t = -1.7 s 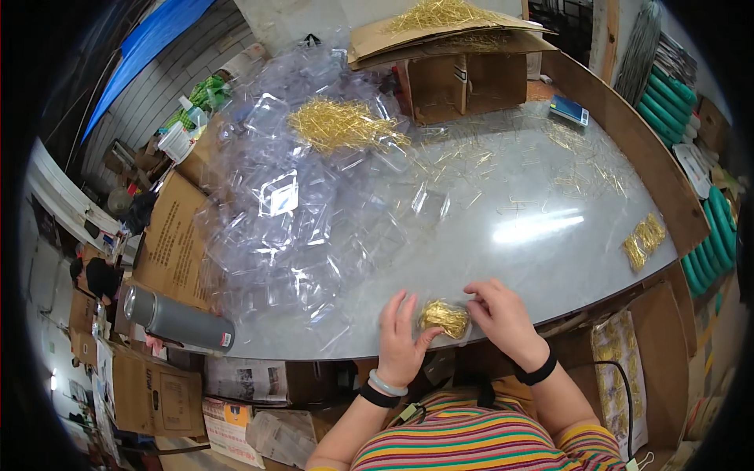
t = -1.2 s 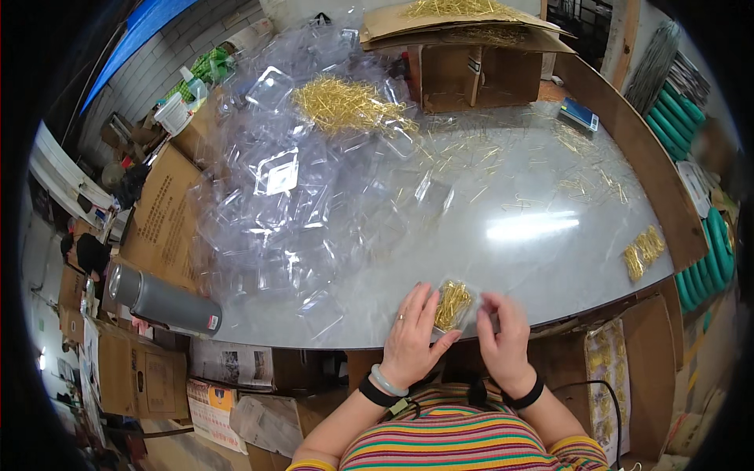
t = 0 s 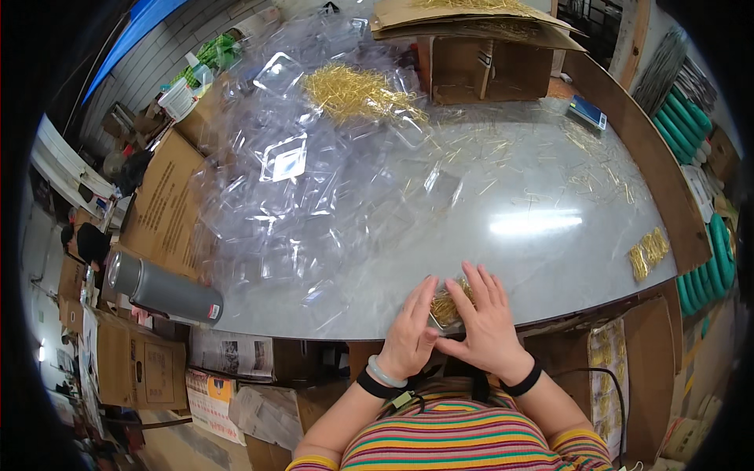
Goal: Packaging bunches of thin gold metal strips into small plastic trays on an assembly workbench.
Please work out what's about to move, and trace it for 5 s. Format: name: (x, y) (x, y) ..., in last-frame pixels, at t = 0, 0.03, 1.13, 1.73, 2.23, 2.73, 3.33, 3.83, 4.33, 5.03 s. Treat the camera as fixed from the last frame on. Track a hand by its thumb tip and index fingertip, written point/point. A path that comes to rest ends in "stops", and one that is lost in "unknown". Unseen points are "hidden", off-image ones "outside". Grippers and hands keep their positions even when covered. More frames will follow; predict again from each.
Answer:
clear plastic tray filled with gold strips: (448, 306) (446, 306) (467, 292) (471, 295) (459, 298) (522, 285) (625, 266) stops
bunch of thin gold strips: (598, 174) (598, 174) (598, 174) (598, 174) (598, 174) (598, 174) (598, 174) (613, 182) (591, 179) (483, 242)
right hand: (442, 329)/(452, 282) (440, 330)/(451, 282) (460, 313)/(470, 277) (481, 313)/(494, 267) (457, 327)/(460, 284) (512, 307)/(529, 276) (608, 275)/(629, 262) (580, 166)/(600, 155) (570, 169)/(587, 164) (516, 242)/(528, 209)

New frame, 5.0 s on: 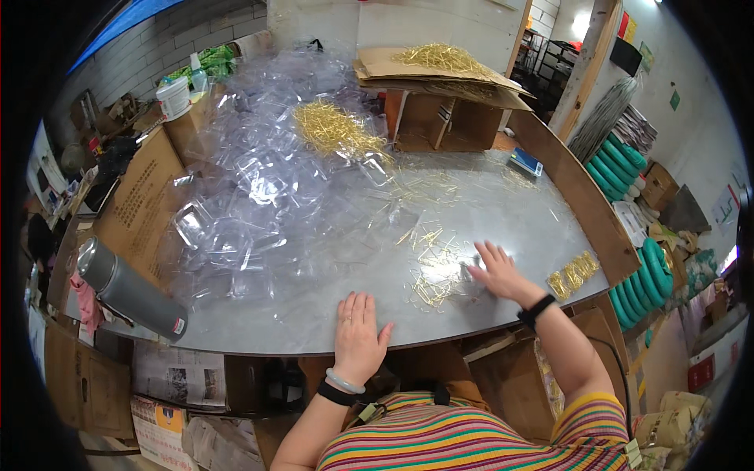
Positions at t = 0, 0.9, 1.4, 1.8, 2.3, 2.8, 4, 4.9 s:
bunch of thin gold strips: (437, 271) (424, 285) (415, 300) (420, 306) (430, 308) (429, 310) (429, 316) (403, 321)
left hand: (388, 326)/(369, 298) (400, 329)/(400, 296) (415, 338)/(398, 288) (421, 333)/(405, 289) (424, 329)/(425, 295) (422, 327)/(419, 292) (423, 333)/(425, 301) (386, 339)/(375, 309)
right hand: (467, 270)/(476, 243) (426, 323)/(432, 292) (447, 323)/(441, 302) (438, 316)/(439, 295) (454, 280)/(442, 269) (436, 275)/(421, 266) (445, 320)/(438, 287) (419, 336)/(417, 304)

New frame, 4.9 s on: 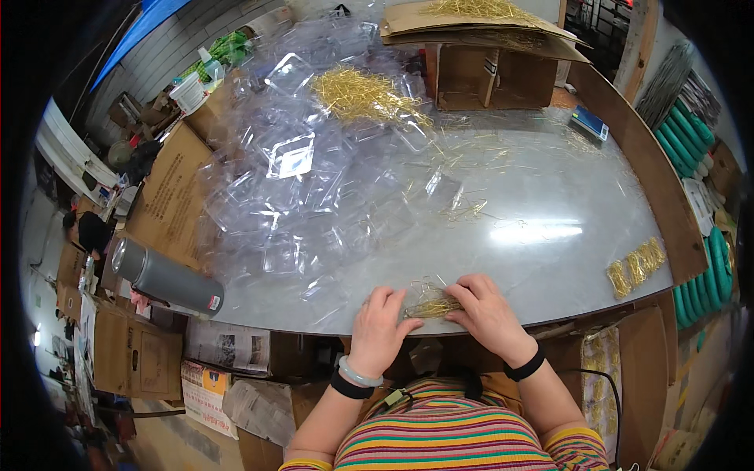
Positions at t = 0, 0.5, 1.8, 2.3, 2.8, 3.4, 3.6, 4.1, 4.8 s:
bunch of thin gold strips: (432, 305) (452, 298) (447, 300) (431, 302) (442, 299) (449, 305) stops
left hand: (413, 322)/(403, 290) (434, 321)/(432, 278) (433, 317)/(438, 270) (430, 314)/(426, 261) (432, 318)/(431, 279) (431, 316)/(442, 285) (437, 316)/(449, 288) stops
right hand: (449, 322)/(449, 286) (455, 319)/(458, 278) (450, 316)/(453, 276) (442, 309)/(439, 292) (456, 308)/(447, 282) (514, 270)/(500, 241) (534, 240)/(525, 216) (479, 226)/(462, 210) (503, 285)/(504, 278)

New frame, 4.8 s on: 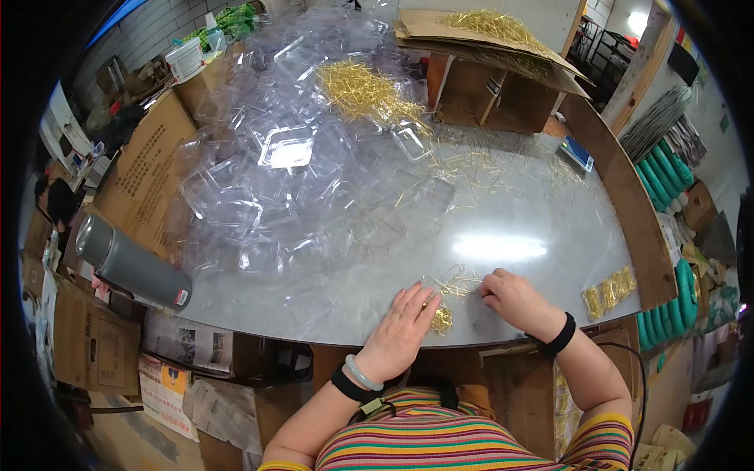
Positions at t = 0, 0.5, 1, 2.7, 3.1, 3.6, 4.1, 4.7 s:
bunch of thin gold strips: (439, 318) (436, 315) (438, 314) (423, 316) (421, 317) (414, 315) (421, 310) (417, 310)
small clear plastic tray: (306, 307) (306, 307) (306, 307) (306, 307) (306, 307) (306, 307) (306, 307) (399, 384)
left hand: (423, 328)/(436, 296) (423, 325)/(427, 282) (424, 327)/(431, 290) (416, 331)/(418, 281) (416, 328)/(417, 282) (413, 338)/(389, 300) (306, 330)/(299, 327) (376, 378)/(376, 383)
right hand: (485, 301)/(487, 294) (471, 298)/(448, 277) (484, 300)/(479, 287) (431, 326)/(427, 297) (432, 325)/(425, 297) (434, 327)/(426, 299) (446, 325)/(434, 296) (439, 323)/(427, 296)

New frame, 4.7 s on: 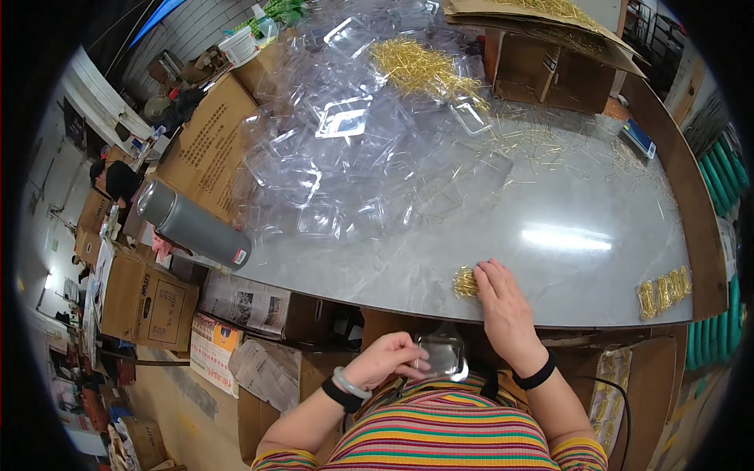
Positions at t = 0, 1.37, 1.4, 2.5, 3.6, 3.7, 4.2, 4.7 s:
bunch of thin gold strips: (467, 283) (460, 290) (461, 290) (469, 293) (472, 297) (473, 295) (468, 301) (482, 285)
small clear plastic tray: (439, 358) (455, 293) (455, 294) (468, 292) (471, 294) (472, 294) (468, 300) (483, 286)
left hand: (419, 349)/(417, 354) (463, 304)/(455, 273) (464, 306)/(455, 273) (464, 308)/(460, 271) (467, 309)/(465, 275) (466, 310)/(466, 276) (462, 316)/(462, 273) (475, 311)/(463, 272)
right hand: (487, 299)/(478, 270) (473, 306)/(470, 287) (472, 309)/(470, 289) (480, 307)/(484, 280) (482, 294)/(488, 266) (476, 303)/(482, 269) (486, 303)/(486, 280) (490, 307)/(499, 294)

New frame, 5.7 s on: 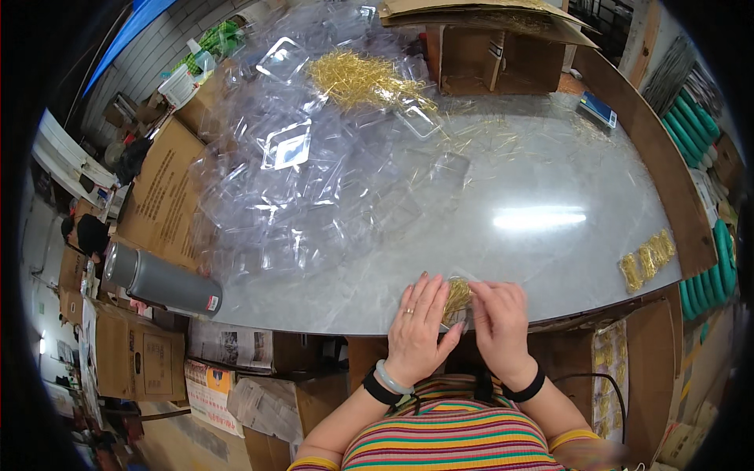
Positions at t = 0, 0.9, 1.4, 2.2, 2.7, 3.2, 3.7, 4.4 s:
bunch of thin gold strips: (457, 299) (449, 314) (446, 308) (452, 285) (448, 285) (446, 282) (445, 283) (434, 285)
small clear plastic tray: (457, 303) (449, 317) (446, 311) (453, 288) (447, 289) (446, 284) (445, 286) (434, 287)
loose thin gold strips: (484, 139) (484, 139) (484, 139) (484, 139) (504, 168) (518, 235) stops
left hand: (461, 326)/(444, 282) (459, 331)/(440, 286) (449, 350)/(422, 280) (458, 319)/(438, 273) (452, 316)/(433, 275) (444, 311)/(432, 270) (442, 310)/(431, 268) (433, 312)/(420, 272)
right hand: (476, 304)/(474, 283) (459, 317)/(453, 285) (449, 341)/(443, 296) (492, 183)/(494, 152) (484, 175)/(487, 151) (546, 242)/(569, 149) (663, 467)/(641, 435) (604, 295)/(578, 225)

